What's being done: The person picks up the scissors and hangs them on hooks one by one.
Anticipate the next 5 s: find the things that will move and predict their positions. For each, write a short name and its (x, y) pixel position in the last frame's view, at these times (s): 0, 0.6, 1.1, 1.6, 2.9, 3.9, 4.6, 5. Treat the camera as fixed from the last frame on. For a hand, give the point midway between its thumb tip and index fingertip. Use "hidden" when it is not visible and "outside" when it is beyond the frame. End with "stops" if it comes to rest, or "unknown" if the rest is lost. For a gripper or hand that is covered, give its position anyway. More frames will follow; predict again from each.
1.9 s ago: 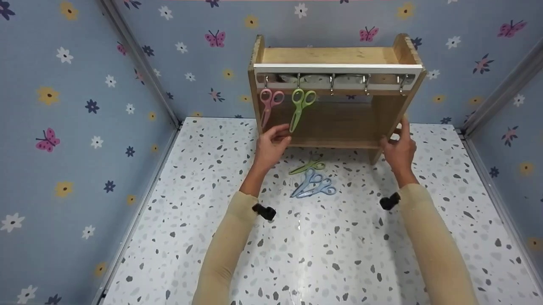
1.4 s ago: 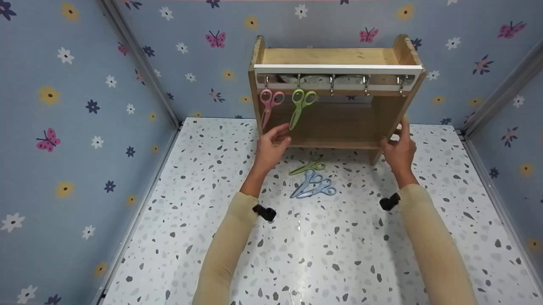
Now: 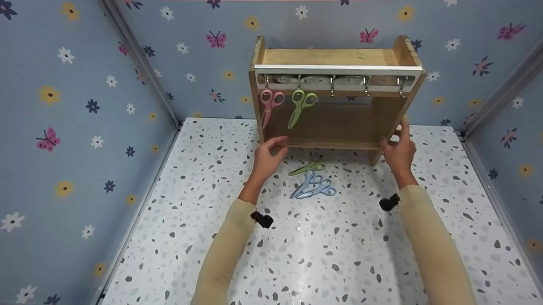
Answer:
left hand: (281, 140) (286, 146) (292, 152) (293, 157) (296, 171) (296, 179) (296, 183) (296, 184)

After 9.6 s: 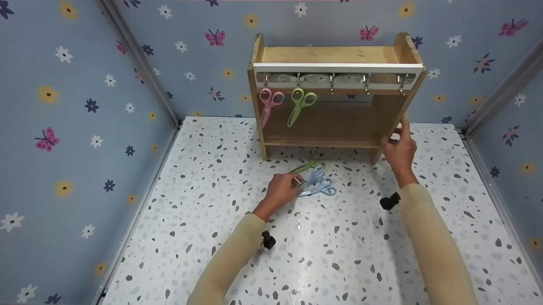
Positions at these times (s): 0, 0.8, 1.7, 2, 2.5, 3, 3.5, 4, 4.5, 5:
light blue scissors: (311, 178) (312, 174) (314, 164) (315, 162) (316, 157) (316, 150) (317, 145) (316, 139) (317, 134) (318, 129)
left hand: (296, 181) (297, 177) (298, 168) (299, 166) (300, 161) (300, 156) (301, 152) (300, 147) (301, 142) (302, 137)

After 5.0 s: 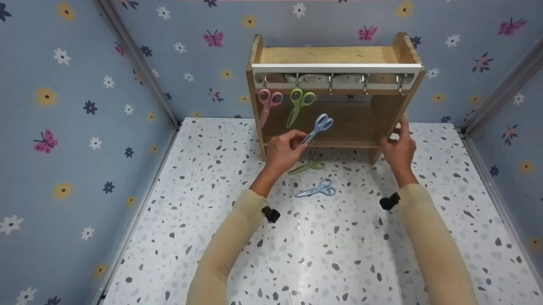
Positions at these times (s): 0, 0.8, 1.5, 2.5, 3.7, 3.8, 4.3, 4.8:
light blue scissors: (317, 130) (321, 123) (326, 115) (328, 108) stops
left hand: (301, 137) (305, 131) (308, 124) (310, 118) (310, 120) (310, 120) (310, 121) (310, 125)

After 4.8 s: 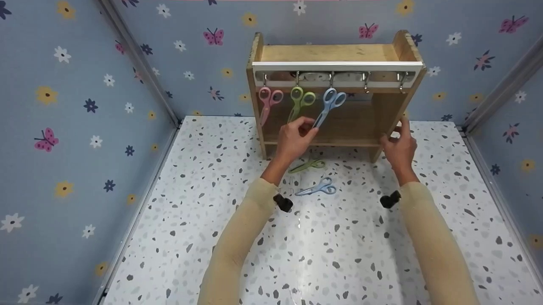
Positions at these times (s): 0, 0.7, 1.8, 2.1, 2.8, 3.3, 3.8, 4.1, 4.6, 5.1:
left hand: (310, 123) (312, 126) (310, 130) (308, 133) (307, 145) (307, 155) (308, 160) (308, 164) (310, 172) (309, 178)

